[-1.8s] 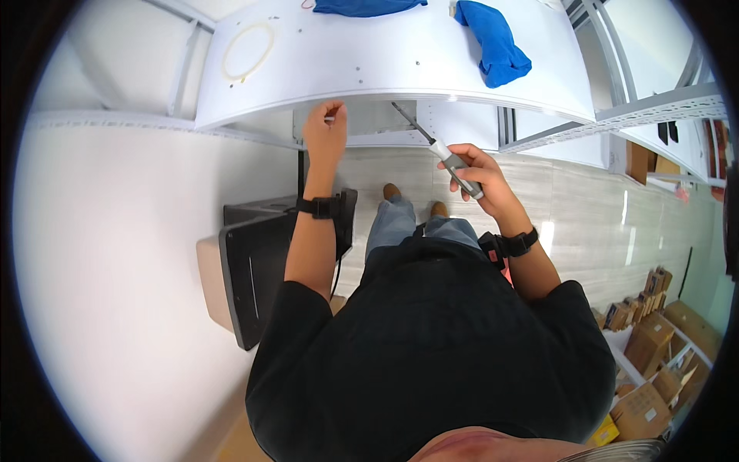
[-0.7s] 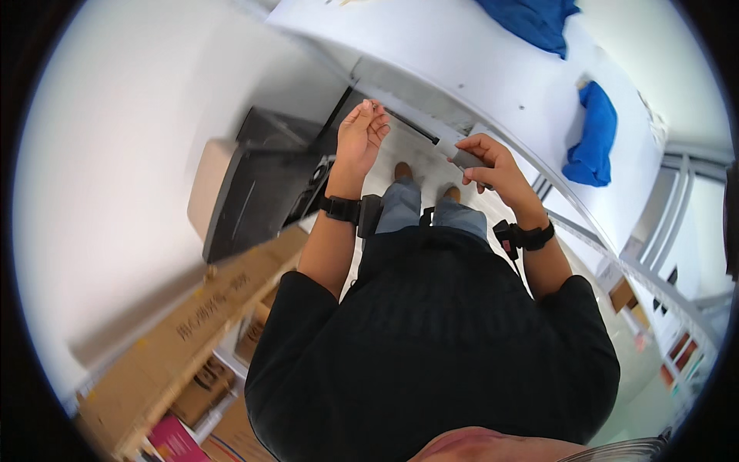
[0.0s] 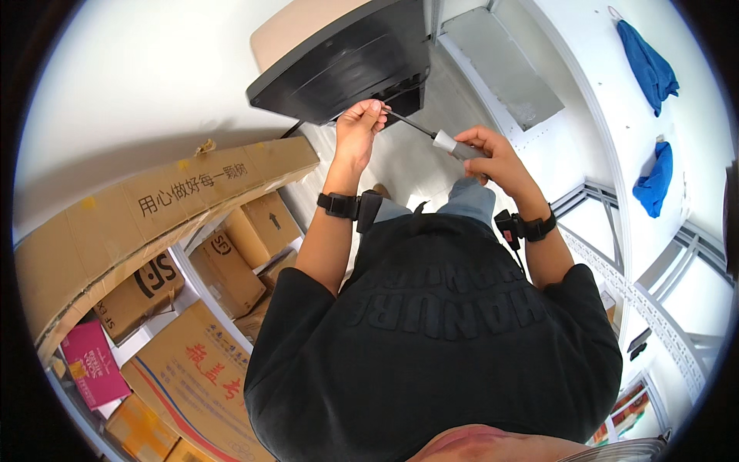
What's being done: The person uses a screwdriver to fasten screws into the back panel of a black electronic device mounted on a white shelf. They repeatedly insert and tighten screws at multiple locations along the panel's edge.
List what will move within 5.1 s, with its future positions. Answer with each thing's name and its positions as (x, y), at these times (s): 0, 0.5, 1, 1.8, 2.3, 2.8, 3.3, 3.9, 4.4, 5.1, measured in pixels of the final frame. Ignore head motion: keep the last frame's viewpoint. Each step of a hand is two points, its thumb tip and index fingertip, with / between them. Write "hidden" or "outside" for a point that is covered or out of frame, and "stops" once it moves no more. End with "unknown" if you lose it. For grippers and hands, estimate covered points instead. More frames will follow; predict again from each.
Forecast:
screwdriver with gray and white handle: (445, 141) (355, 174) (343, 164) (332, 156) (331, 151) (328, 151) (329, 150) (330, 152) (322, 152) (386, 170)
small screw: (385, 109) (314, 152) (312, 128) (282, 118) hidden hidden hidden hidden hidden hidden
left hand: (375, 103)/(381, 106) (315, 144)/(321, 148) (311, 125)/(320, 123) (306, 116)/(295, 110) stops
right hand: (468, 166)/(458, 143) (372, 191)/(370, 171) (353, 179)/(354, 174) (337, 173)/(345, 162) (341, 172)/(354, 159) (343, 162)/(344, 166) (348, 156)/(347, 162) (340, 162)/(349, 163) (334, 159)/(336, 167) (398, 182)/(398, 185)

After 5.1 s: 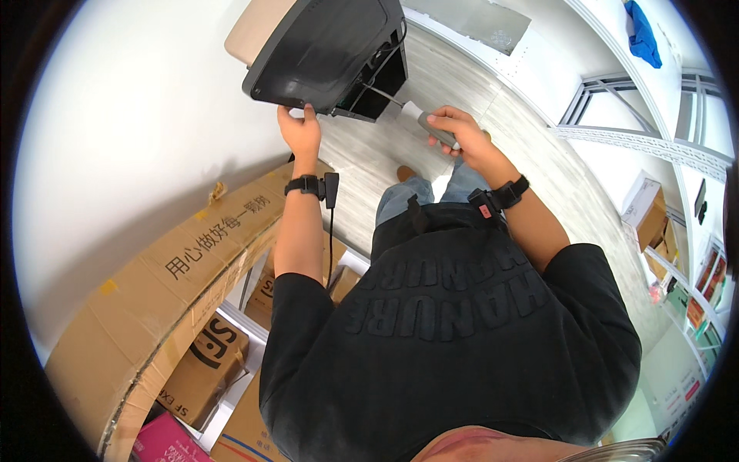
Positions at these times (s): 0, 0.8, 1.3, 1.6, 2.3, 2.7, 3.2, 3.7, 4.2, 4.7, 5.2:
screwdriver with gray and white handle: (413, 111) (597, 65) (617, 62) (615, 52) (555, 20) (495, 25) (468, 42) (456, 29) (447, 27) (434, 28) (425, 28)
small screw: hidden outside outside outside outside (434, 9) (416, 15) (400, 2) outside outside outside
left hand: (308, 105)/(293, 104) (557, 12)/(553, 5) (586, 4)/(586, 1) outside/(587, 1) outside (423, 15)/(426, 15) (406, 20)/(413, 21) (409, 36)/(404, 21) (399, 31)/(388, 20) (398, 33)/(392, 23) (402, 39)/(393, 24)
right hand: (431, 116)/(431, 122) (608, 80)/(601, 81) (624, 77)/(621, 76) (624, 67)/(621, 64) (575, 33)/(568, 27) (517, 37)/(513, 31) (484, 48)/(478, 48) (474, 35)/(467, 34) (466, 33)/(459, 32) (452, 35)/(447, 35) (441, 41)/(443, 30)

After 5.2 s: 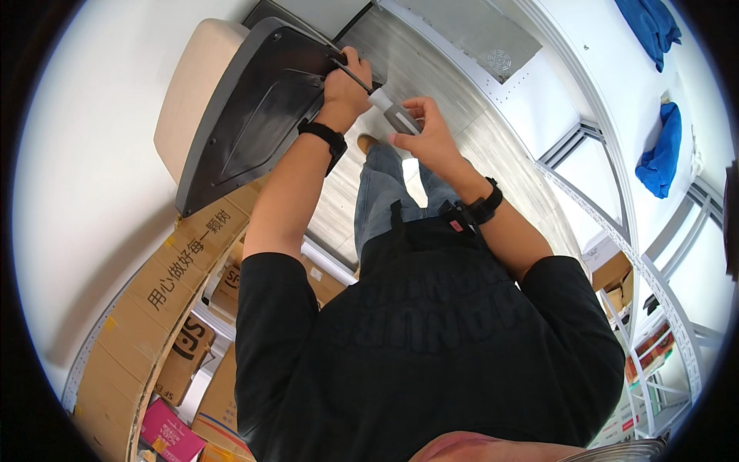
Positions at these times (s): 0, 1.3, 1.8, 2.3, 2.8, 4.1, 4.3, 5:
screwdriver with gray and white handle: (381, 100) (374, 103) (374, 103) (449, 109) (569, 163) (389, 162) (361, 180) (323, 201)
small screw: (585, 46) (585, 46) (585, 46) (585, 46) (585, 46) (309, 158) (294, 175) (286, 171)
left hand: (363, 89)/(356, 68) (374, 84)/(357, 71) (373, 83)/(358, 69) (390, 74)/(383, 68) (572, 45)/(573, 34) (303, 151)/(313, 151) (290, 167)/(301, 167) (286, 168)/(292, 164)
right hand: (395, 123)/(405, 103) (393, 112)/(390, 128) (399, 109)/(385, 131) (470, 122)/(459, 136) (573, 183)/(561, 181) (411, 164)/(413, 165) (377, 184)/(383, 183) (329, 217)/(337, 203)

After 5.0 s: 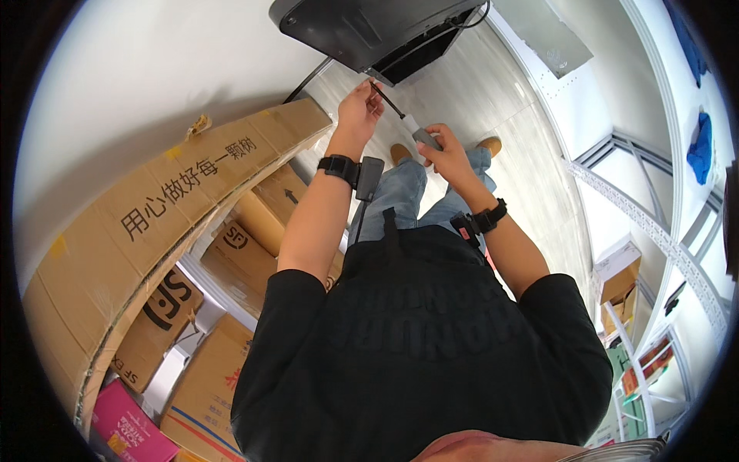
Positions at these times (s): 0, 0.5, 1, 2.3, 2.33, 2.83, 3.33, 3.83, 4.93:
screwdriver with gray and white handle: (411, 125) (402, 113) (400, 111) stops
right hand: (419, 144)/(426, 133) (407, 134)/(414, 121) (408, 134)/(418, 118) (407, 122)/(409, 120) (407, 121)/(408, 120) (411, 125)/(406, 130) (408, 129)/(418, 120) (417, 117)/(415, 117) (412, 114)/(406, 125)

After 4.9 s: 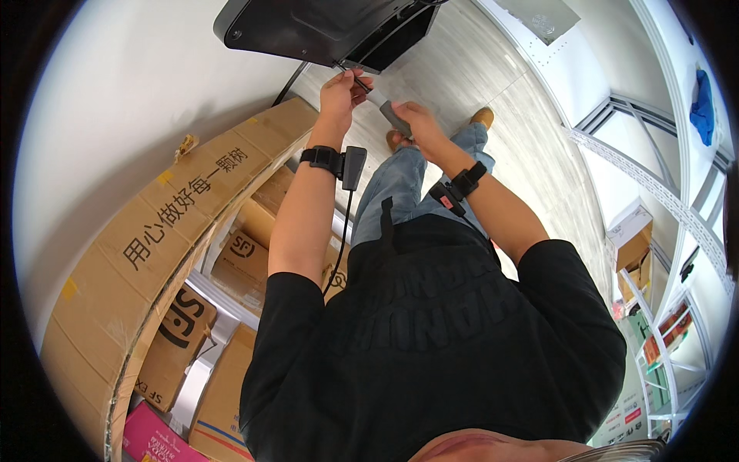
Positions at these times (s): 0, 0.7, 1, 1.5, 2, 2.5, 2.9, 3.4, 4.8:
screwdriver with gray and white handle: (378, 98) (379, 99) (381, 96) (398, 108) (443, 105) (545, 72) (622, 86) (587, 71) (504, 35)
left hand: (349, 71)/(361, 71) (335, 63)/(349, 63) (333, 63)/(347, 62) (333, 62)/(345, 59) (386, 72)/(394, 70) (551, 63)/(547, 69) (631, 87)/(619, 86) (590, 51)/(581, 62) (513, 29)/(511, 32)
right hand: (395, 102)/(392, 113) (395, 106)/(390, 112) (398, 104)/(395, 108) (412, 122)/(413, 115) (458, 122)/(453, 115) (570, 107)/(558, 109) (625, 106)/(614, 88) (589, 71)/(576, 81) (584, 29)/(587, 33)

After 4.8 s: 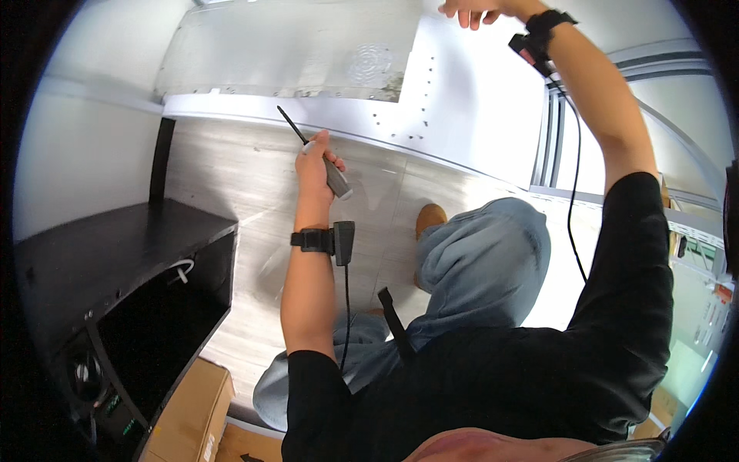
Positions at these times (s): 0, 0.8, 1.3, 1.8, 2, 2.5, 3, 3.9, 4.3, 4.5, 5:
screwdriver with gray and white handle: (316, 154) (337, 116) (336, 103) (347, 96) (353, 94) (354, 94) (148, 189) (174, 285) (213, 425) (218, 436) (200, 423)
gray metal panel with round vent: (294, 49) (294, 49) (301, 49) (308, 44) (304, 46) (290, 48) (231, 29) (243, 163) (196, 299) (192, 322) (190, 317)
left hand: (320, 131)/(327, 134) (347, 98)/(343, 104) (345, 85)/(345, 89) (354, 71)/(362, 72) (358, 69)/(367, 68) (361, 63)/(369, 60) (142, 172)/(148, 153) (161, 268)/(166, 265) (194, 422)/(197, 410) (200, 433)/(205, 425) (182, 419)/(187, 413)
right hand: (442, 10)/(454, 15) (427, 61)/(434, 62) (428, 63)/(426, 64) (444, 68)/(433, 65) (427, 69)/(422, 59) (418, 2)/(415, 8) unknown

